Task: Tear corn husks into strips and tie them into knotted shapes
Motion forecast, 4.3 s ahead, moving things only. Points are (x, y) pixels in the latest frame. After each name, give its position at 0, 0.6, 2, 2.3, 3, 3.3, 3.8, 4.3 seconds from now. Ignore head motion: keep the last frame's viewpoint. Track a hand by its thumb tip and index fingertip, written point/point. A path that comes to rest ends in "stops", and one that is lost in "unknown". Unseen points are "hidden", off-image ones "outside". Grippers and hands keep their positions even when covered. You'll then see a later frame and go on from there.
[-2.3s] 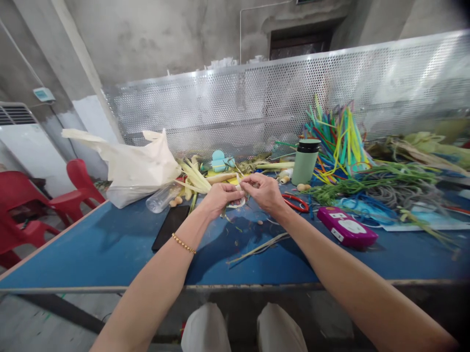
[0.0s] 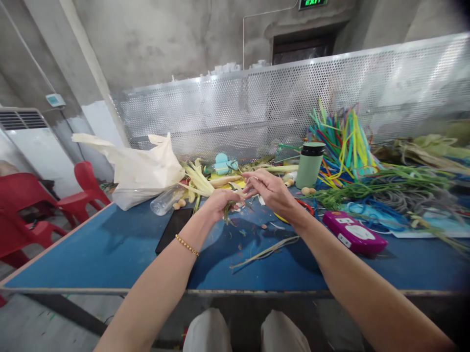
right hand: (247, 180)/(240, 179) (244, 193)/(241, 197) (245, 196)/(242, 197) (242, 200)/(236, 202) (257, 174)/(255, 171) (244, 188)/(248, 196) stops

